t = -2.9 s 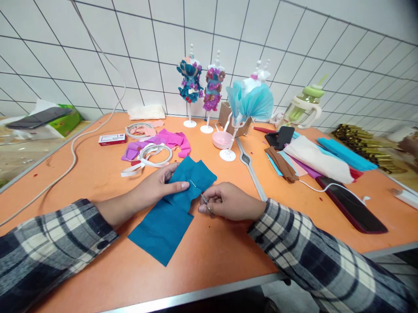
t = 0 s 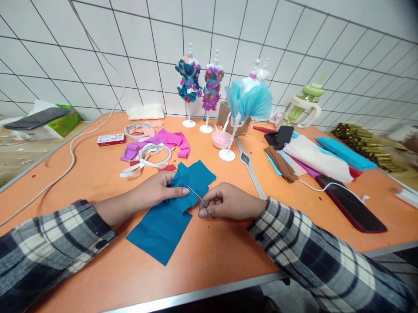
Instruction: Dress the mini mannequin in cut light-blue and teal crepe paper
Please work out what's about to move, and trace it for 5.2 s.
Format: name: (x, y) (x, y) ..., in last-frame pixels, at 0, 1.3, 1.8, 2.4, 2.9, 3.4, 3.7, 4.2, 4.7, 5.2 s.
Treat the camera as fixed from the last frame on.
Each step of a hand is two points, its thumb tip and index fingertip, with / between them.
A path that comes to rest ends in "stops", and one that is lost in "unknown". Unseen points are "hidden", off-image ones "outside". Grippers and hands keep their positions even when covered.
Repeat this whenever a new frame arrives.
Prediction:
small metal scissors: (201, 201) (204, 202) (218, 179) (232, 166) (236, 165) (228, 167) (223, 173) (223, 176) (222, 168) (210, 207)
left hand: (194, 194)/(192, 194) (192, 189)/(193, 192) (191, 186)/(194, 186) (191, 186)/(193, 187) (191, 188)/(194, 188) (191, 188)/(195, 188) (190, 186)/(193, 186) (189, 184)/(194, 183) (188, 186)/(191, 180) (186, 188)/(188, 183)
right hand: (196, 222)/(203, 219) (209, 228)/(199, 212) (215, 194)/(211, 189) (239, 174)/(233, 170) (234, 172)/(229, 166) (233, 169)/(233, 173) (230, 171)/(228, 170) (236, 180)/(231, 182) (231, 175)/(227, 173) (214, 227)/(212, 226)

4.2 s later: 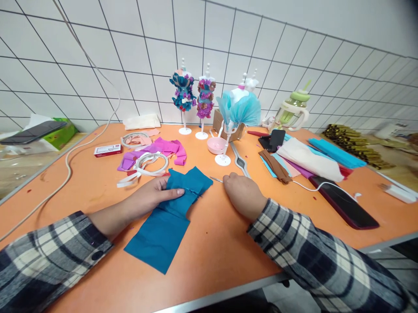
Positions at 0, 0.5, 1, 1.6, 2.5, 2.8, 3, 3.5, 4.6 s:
small metal scissors: (220, 181) (219, 173) (207, 213) (202, 217) (200, 210) stops
left hand: (186, 191)/(192, 189) (185, 193)/(188, 187) (183, 196)/(186, 190) (185, 203)/(189, 195) (188, 203)/(193, 190) (191, 202)/(191, 189) (192, 201)/(191, 188) (192, 202)/(188, 191) (190, 197)/(184, 192)
right hand: (233, 185)/(228, 187) (228, 180)/(224, 178) (212, 233)/(210, 232) (200, 236)/(203, 234) (199, 227)/(199, 227) (197, 225)/(198, 227) (197, 227)/(197, 226) stops

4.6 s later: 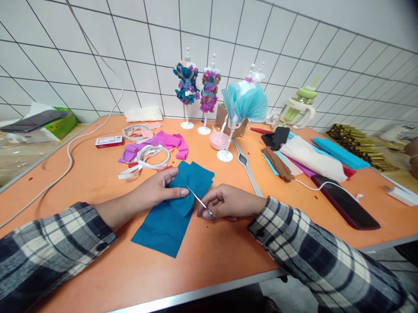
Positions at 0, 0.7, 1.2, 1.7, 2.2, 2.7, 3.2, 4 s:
small metal scissors: (202, 203) (200, 201) (202, 202) (202, 202) (202, 201) (202, 201) (201, 201) (205, 196)
left hand: (191, 191)/(186, 186) (190, 185)/(189, 159) (192, 187)/(190, 159) (192, 189)/(190, 159) (193, 189)/(190, 158) (193, 189)/(190, 157) (191, 187)/(189, 158) (183, 172)/(181, 175)

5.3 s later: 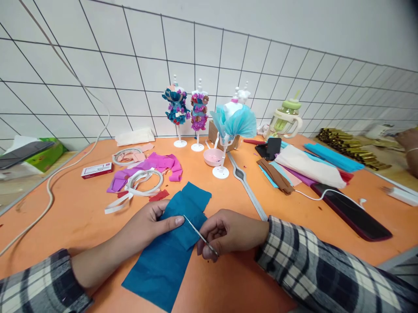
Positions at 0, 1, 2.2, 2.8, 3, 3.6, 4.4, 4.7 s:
teal crepe paper sheet: (170, 244) (171, 244) (171, 245) (170, 245) (171, 248) (173, 252) (171, 255) (172, 256)
small metal scissors: (201, 236) (200, 236) (201, 238) (200, 239) (201, 239) (202, 243) stops
left hand: (187, 219)/(184, 223) (188, 222)/(182, 227) (188, 223)/(182, 225) (190, 226)/(186, 216) (190, 228)/(188, 215) (190, 225)/(190, 209) (191, 234)/(195, 215) (191, 234)/(194, 204)
right hand: (202, 261)/(198, 257) (200, 264)/(198, 258) (200, 267)/(204, 258) (199, 273)/(203, 260) (198, 270)/(203, 260) (200, 275)/(201, 262) (204, 281)/(200, 264) (204, 279)/(200, 264)

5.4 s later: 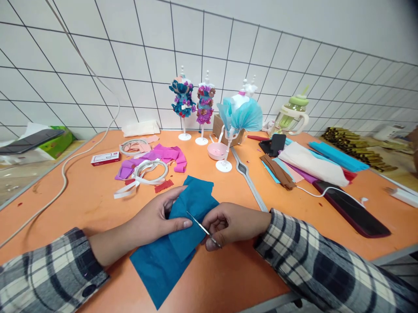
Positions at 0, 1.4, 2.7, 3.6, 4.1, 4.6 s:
left hand: (195, 221)/(200, 194) (194, 220)/(199, 186) (195, 219)/(200, 182) (195, 219)/(199, 181) stops
right hand: (205, 262)/(202, 248) (202, 255)/(205, 248) (201, 253)/(203, 249) (199, 257)/(203, 248) (199, 257)/(203, 248) (199, 254)/(200, 246)

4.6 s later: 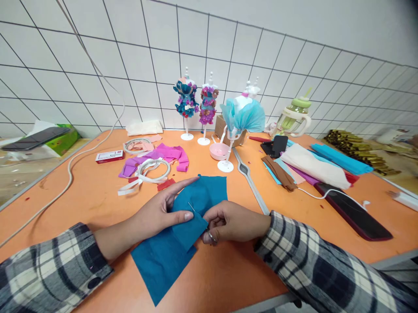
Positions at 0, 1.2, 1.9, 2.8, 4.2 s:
small metal scissors: (205, 226) (205, 216) stops
left hand: (196, 212)/(199, 179) (194, 205)/(190, 189) (196, 204)/(191, 185) stops
right hand: (200, 251)/(201, 244) (200, 244)/(206, 234) (199, 243)/(205, 236) (201, 244)/(209, 239) (202, 246)/(208, 240)

